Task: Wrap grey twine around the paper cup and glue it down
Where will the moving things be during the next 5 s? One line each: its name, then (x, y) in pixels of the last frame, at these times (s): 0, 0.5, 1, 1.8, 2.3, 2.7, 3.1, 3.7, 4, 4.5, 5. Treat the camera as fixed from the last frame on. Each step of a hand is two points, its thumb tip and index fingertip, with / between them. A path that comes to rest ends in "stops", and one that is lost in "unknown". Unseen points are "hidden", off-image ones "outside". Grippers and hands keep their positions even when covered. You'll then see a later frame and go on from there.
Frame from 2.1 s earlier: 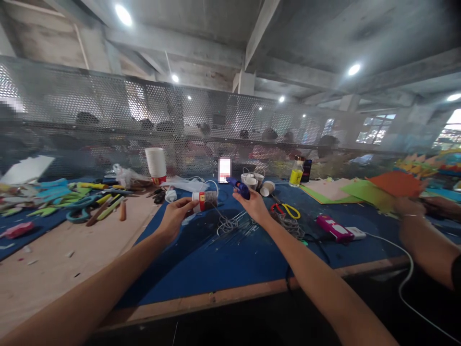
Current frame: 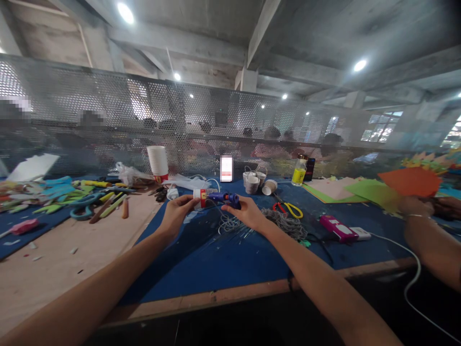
twine-wrapped paper cup: (205, 198) (204, 197) (204, 198) (203, 198) (203, 198) (204, 199) (206, 201) (206, 199) (210, 202) (215, 211) (219, 214)
blue hot glue gun: (226, 199) (225, 200) (225, 201) (225, 202) (225, 201) (240, 189) (240, 197) (238, 203) stops
left hand: (202, 198)/(201, 201) (200, 198)/(200, 200) (200, 198)/(199, 199) (200, 198)/(198, 199) (199, 198)/(197, 199) (199, 198)/(196, 201) (203, 201)/(199, 202) (204, 200)/(202, 200) (208, 203)/(206, 203) (214, 210)/(214, 211) (215, 214)/(215, 215)
right hand: (223, 207)/(224, 205) (222, 210)/(223, 206) (222, 211)/(224, 209) (222, 212)/(224, 210) (221, 211)/(224, 210) (232, 194)/(234, 193) (245, 204)/(247, 197) (219, 207)/(221, 207) (219, 207)/(222, 210) (223, 201)/(223, 205) (224, 200)/(224, 204)

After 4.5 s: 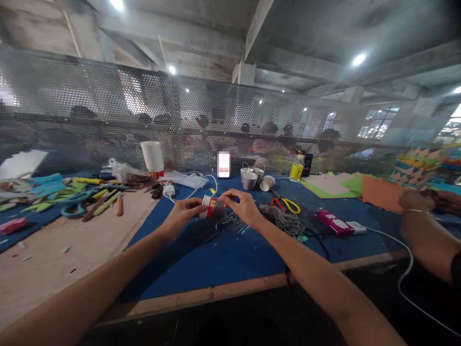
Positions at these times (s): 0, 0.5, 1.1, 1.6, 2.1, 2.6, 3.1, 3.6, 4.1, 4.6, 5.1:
twine-wrapped paper cup: (212, 208) (216, 211) (217, 211) (217, 212) (217, 213) (218, 213) (218, 215) (219, 215) (218, 216) (216, 207) (211, 204)
right hand: (220, 197)/(220, 201) (222, 197)/(222, 200) (222, 198)/(222, 201) (222, 198)/(223, 201) (222, 199)/(223, 202) (222, 200)/(224, 202) (222, 200)/(224, 204) (222, 202)/(223, 206) (222, 203)/(223, 206) (227, 191)/(222, 197) (217, 205)/(217, 194)

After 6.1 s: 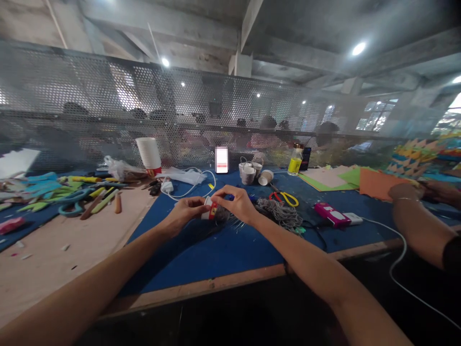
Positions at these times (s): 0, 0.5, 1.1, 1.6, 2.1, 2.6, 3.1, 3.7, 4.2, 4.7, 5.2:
right hand: (211, 198)/(212, 201) (218, 193)/(219, 196) (220, 191)/(222, 194) (220, 190)/(222, 194) (221, 189)/(223, 193) (220, 192)/(222, 196) (220, 191)/(222, 195) (220, 189)/(223, 194) (220, 191)/(223, 195) (219, 195)/(221, 198) (218, 199)/(220, 202)

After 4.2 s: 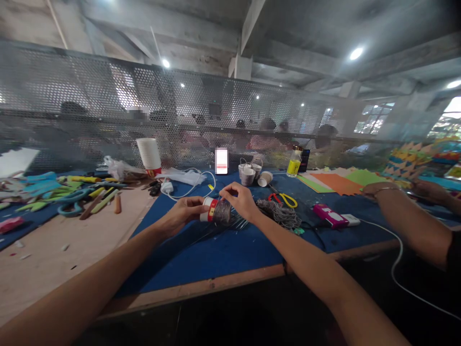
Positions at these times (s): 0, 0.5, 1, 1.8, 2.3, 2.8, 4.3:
twine-wrapped paper cup: (215, 210) (215, 212) (215, 214) (211, 206) (208, 204) (201, 193) (199, 191)
blue hot glue gun: (234, 194) (234, 194) (234, 194) (234, 194) (234, 194) hidden (221, 191)
grey twine strand: (233, 218) (234, 219) (234, 221) (227, 219) (224, 217) stops
left hand: (211, 208)/(209, 207) (211, 208)/(210, 208) (212, 209)/(210, 209) (206, 199)/(207, 201) (205, 199)/(203, 201) (197, 192)/(194, 195) (198, 193)/(196, 193)
right hand: (220, 192)/(223, 196) (219, 196)/(221, 198) (218, 200)/(220, 203) (216, 195)/(215, 196) (218, 196)/(219, 196) (226, 188)/(228, 196) (216, 200)/(217, 198)

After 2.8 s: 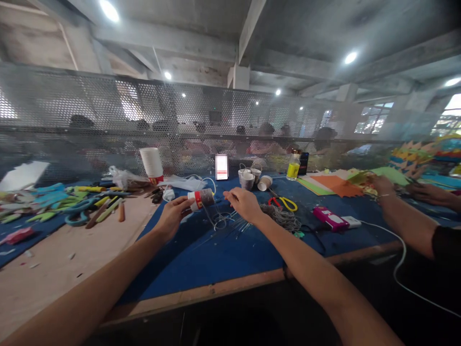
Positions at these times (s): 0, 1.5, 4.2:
right hand: (226, 193)/(228, 202) (215, 206)/(217, 204) (215, 208)/(225, 208)

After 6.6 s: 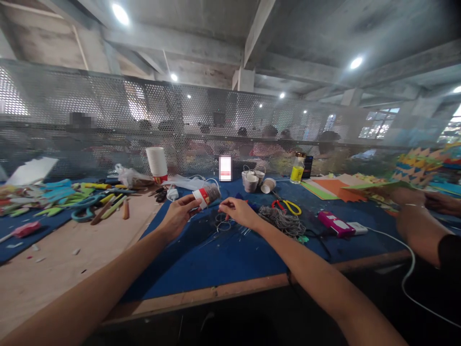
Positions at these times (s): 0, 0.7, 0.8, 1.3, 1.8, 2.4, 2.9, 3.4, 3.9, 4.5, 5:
twine-wrapped paper cup: (206, 196) (207, 196) (208, 197) (206, 195) (208, 198) (215, 212) (216, 213) (217, 214) stops
grey twine strand: (223, 221) (222, 222) (223, 223) (221, 223) (222, 221) (226, 224) (229, 224) (230, 224) (233, 225) stops
left hand: (204, 200)/(203, 197) (202, 199)/(201, 197) (203, 199)/(201, 198) (201, 198)/(200, 196) (204, 200)/(203, 198) (212, 210)/(214, 208) (214, 212)/(214, 210) stops
right hand: (219, 207)/(219, 208) (225, 204)/(223, 194) (220, 207)/(220, 197) (227, 202)/(225, 198) (213, 212)/(213, 215) (219, 204)/(219, 204) (221, 200)/(222, 203) stops

